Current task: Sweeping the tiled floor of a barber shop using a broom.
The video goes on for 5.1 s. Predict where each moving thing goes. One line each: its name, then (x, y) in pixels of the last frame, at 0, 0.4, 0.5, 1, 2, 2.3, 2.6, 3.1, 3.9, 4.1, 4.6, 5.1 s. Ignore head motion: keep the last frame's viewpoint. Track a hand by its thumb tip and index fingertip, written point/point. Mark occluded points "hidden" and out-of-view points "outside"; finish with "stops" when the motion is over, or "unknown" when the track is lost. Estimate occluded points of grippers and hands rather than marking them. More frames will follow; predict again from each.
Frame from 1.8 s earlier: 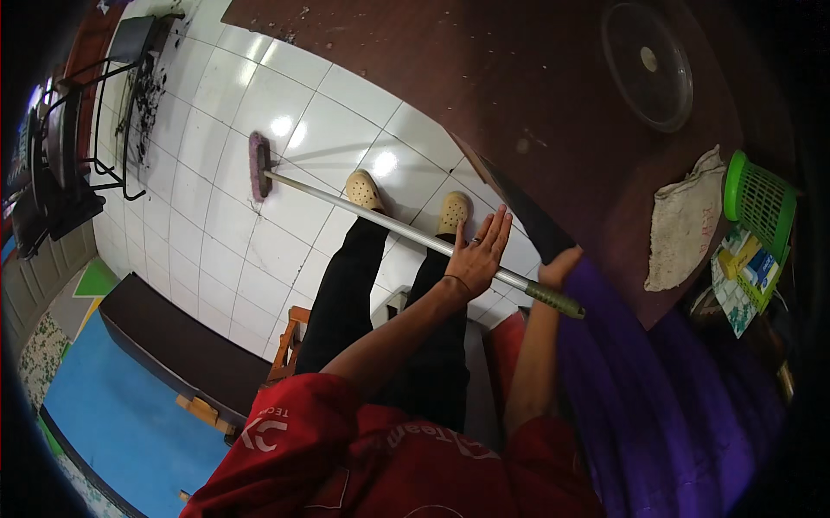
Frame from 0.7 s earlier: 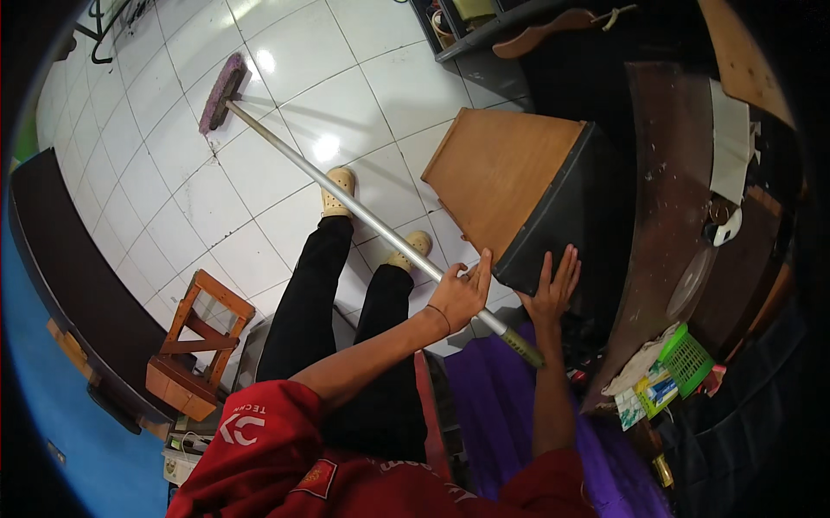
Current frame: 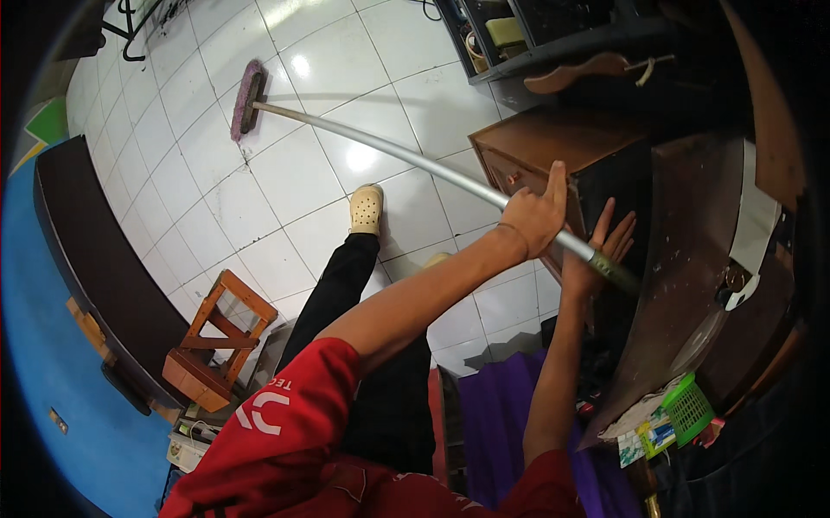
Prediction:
broom with silver handle and purple head: (396, 152) (400, 135) (371, 147) (285, 198) (504, 337) (432, 255) (556, 398) (553, 355) (541, 358) (537, 351) (508, 262) outside
small wooden cabinet with dark top: (560, 181) (563, 170) (545, 206) stops
left hand: (543, 228)/(553, 169) (557, 211)/(571, 155) (533, 237)/(556, 191) (417, 264)/(399, 254) (534, 377)/(535, 369) (495, 292)/(506, 271) (581, 437)/(585, 426) (570, 391)/(575, 380) (525, 333)/(543, 324) (526, 350)/(540, 345) (508, 289)/(524, 282) (416, 64)/(423, 25)
right hand: (567, 225)/(614, 200) (578, 203)/(627, 178) (577, 203)/(628, 180) (553, 331)/(486, 299) (567, 482)/(584, 464) (545, 417)/(559, 393) outside/(620, 508) (589, 487)/(602, 467) (578, 509)/(598, 486) (566, 499)/(589, 475) (560, 480)/(579, 454) (454, 251)/(503, 190)

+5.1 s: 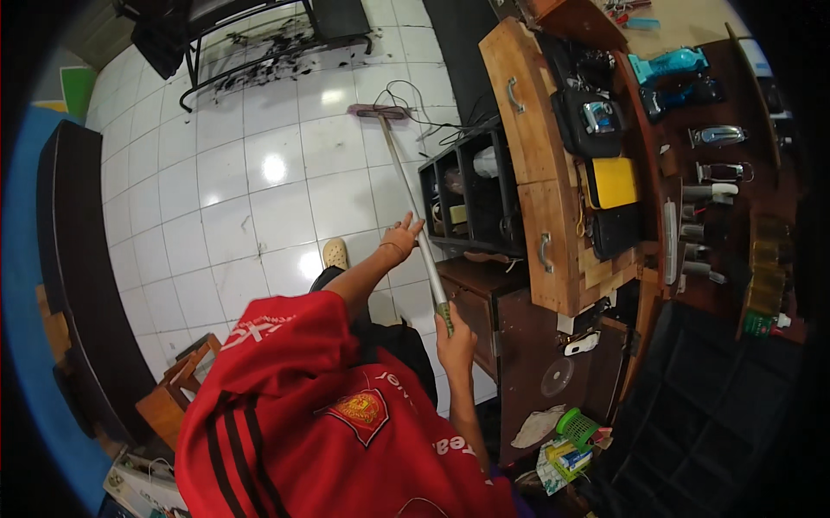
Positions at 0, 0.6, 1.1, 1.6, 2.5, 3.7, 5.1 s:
broom with silver handle and purple head: (409, 197) (408, 272) (394, 200) (422, 332) (415, 356) (243, 381) (211, 229)
left hand: (417, 245)/(425, 225) (427, 334)/(436, 321) (395, 242)/(402, 206) (423, 363)/(437, 347) (442, 377)/(445, 366) (306, 329)/(296, 334) (280, 220)/(281, 233)
right hand: (443, 323)/(455, 309) (461, 419)/(472, 399) (445, 329)/(453, 304) (487, 443)/(494, 426) (505, 455)/(511, 436) outside unknown

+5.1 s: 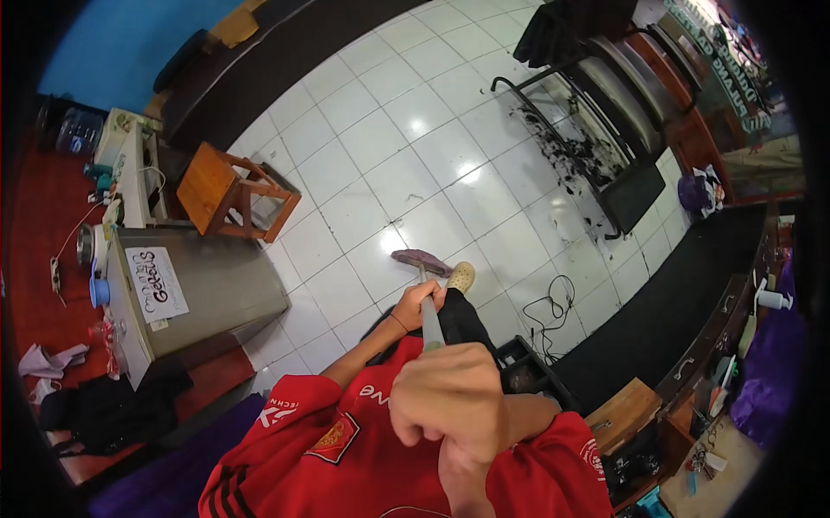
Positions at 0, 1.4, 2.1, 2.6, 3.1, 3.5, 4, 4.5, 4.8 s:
broom with silver handle and purple head: (427, 298) (473, 158) (341, 198) (338, 189) (306, 156) (267, 212) (328, 81) (289, 94) (237, 186)
left hand: (443, 292)/(433, 298) (496, 178)/(487, 182) (409, 187)/(401, 192) (397, 186)/(395, 186) (409, 149)/(405, 154) (322, 217)/(314, 219) (389, 98)/(387, 105) (356, 98)/(352, 102) (293, 197)/(291, 199)
right hand: outside/(433, 429) (641, 70)/(591, 103) outside/(493, 19) (318, 67)/(344, 95) (100, 181)/(179, 148) (279, 111)/(296, 140) outside outside (244, 66)/(254, 82)

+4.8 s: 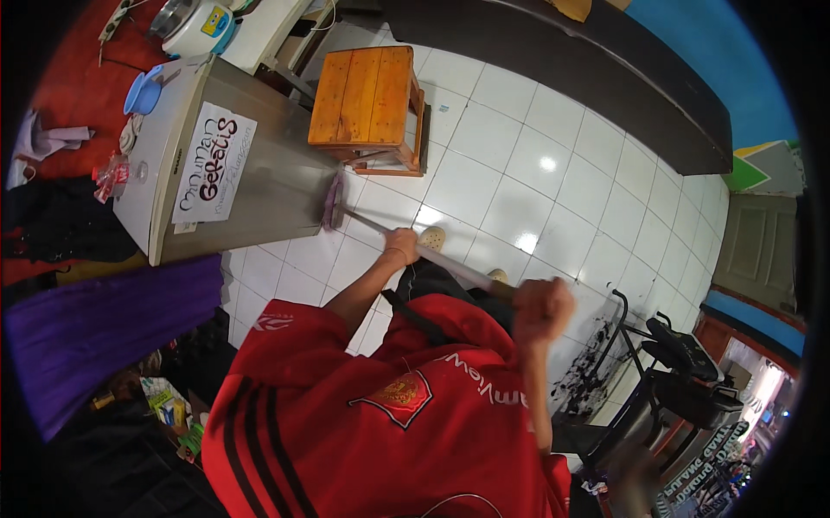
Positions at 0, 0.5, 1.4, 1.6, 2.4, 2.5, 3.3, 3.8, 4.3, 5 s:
broom with silver handle and purple head: (402, 238) (502, 235) (563, 295) (591, 313) (543, 282) (539, 278) (516, 348) (393, 190) (384, 146) (495, 180)
left hand: (426, 253)/(423, 247) (528, 258)/(521, 258) (543, 313)/(541, 309) (564, 326)/(561, 320) (542, 290)/(530, 287) (541, 288)/(529, 286) (452, 245)/(447, 233) (381, 186)/(387, 186) (352, 140)/(363, 146) (353, 147)/(362, 157)
right hand: (585, 299)/(560, 319) (676, 376)/(635, 386) (684, 479)/(647, 455) (652, 470)/(627, 453) (637, 417)/(608, 426) (634, 424)/(601, 428) (533, 367)/(544, 376) (383, 187)/(384, 177) (374, 149)/(375, 132) (490, 164)/(492, 169)

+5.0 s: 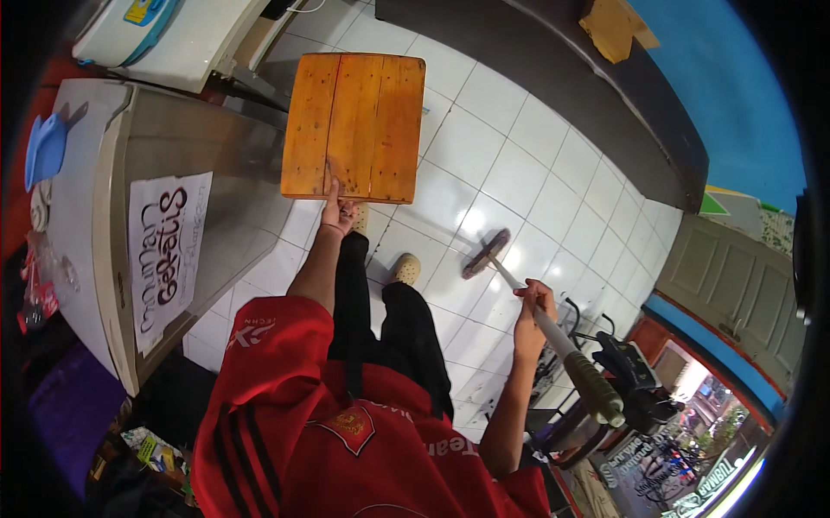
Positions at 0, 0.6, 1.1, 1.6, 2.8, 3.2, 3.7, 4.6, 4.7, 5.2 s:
broom with silver handle and purple head: (532, 302) (560, 357) (559, 375) (531, 404) (561, 432) (587, 487) (546, 423) (386, 275) (397, 280) (492, 356)
orange wooden stool: (353, 128) (359, 144) (376, 205) (353, 295) (302, 351) stops
left hand: (332, 181)/(342, 192) (347, 193)/(356, 201) (346, 250)/(354, 256) (317, 334)/(326, 328) (370, 379)/(362, 375) (539, 410)/(557, 390) (518, 383)/(524, 378) (406, 252)/(391, 245) (423, 256)/(407, 253) (510, 343)/(498, 333)
right hand: (531, 286)/(528, 283) (565, 342)/(557, 338) (566, 366)/(558, 361) (537, 399)/(531, 392) (574, 438)/(572, 433) outside/(593, 505) outside/(574, 508) (531, 464)/(508, 431) (554, 474)/(530, 448) (426, 488)/(463, 471)

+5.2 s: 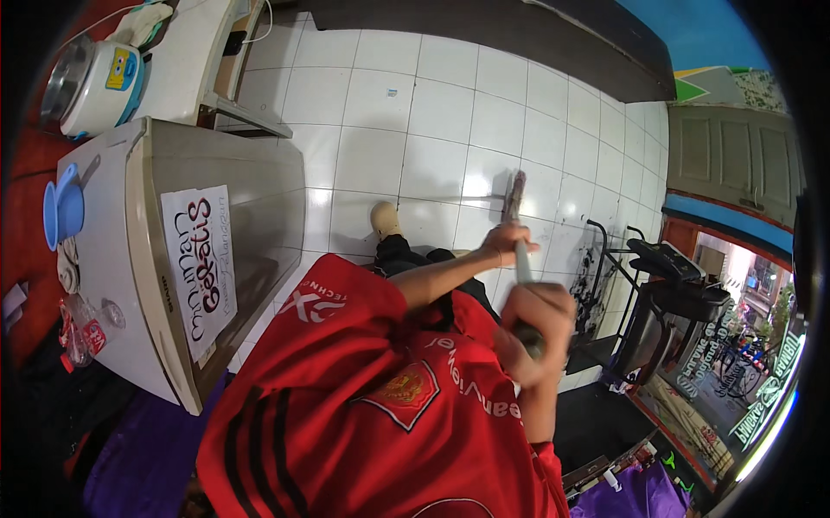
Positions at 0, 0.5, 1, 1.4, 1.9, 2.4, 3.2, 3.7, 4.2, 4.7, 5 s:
broom with silver handle and purple head: (521, 246) (474, 257) (561, 273) (621, 306) (602, 271) (391, 150) (436, 113) (347, 76) (282, 110) (319, 113) (377, 100)
left hand: (540, 249)/(526, 245) (477, 254)/(463, 255) (530, 255)/(517, 257) (597, 294)/(588, 294) (573, 249)/(562, 248) (410, 147)/(398, 154) (475, 151)/(453, 154) (351, 122)/(338, 127) (288, 143)/(284, 136) (344, 150)/(341, 141) (397, 140)/(393, 137)
right hand: (498, 356)/(530, 333) (686, 414)/(645, 399) (644, 378)/(634, 370) (642, 382)/(650, 379) (725, 382)/(706, 377) (588, 187)/(559, 215) unknown

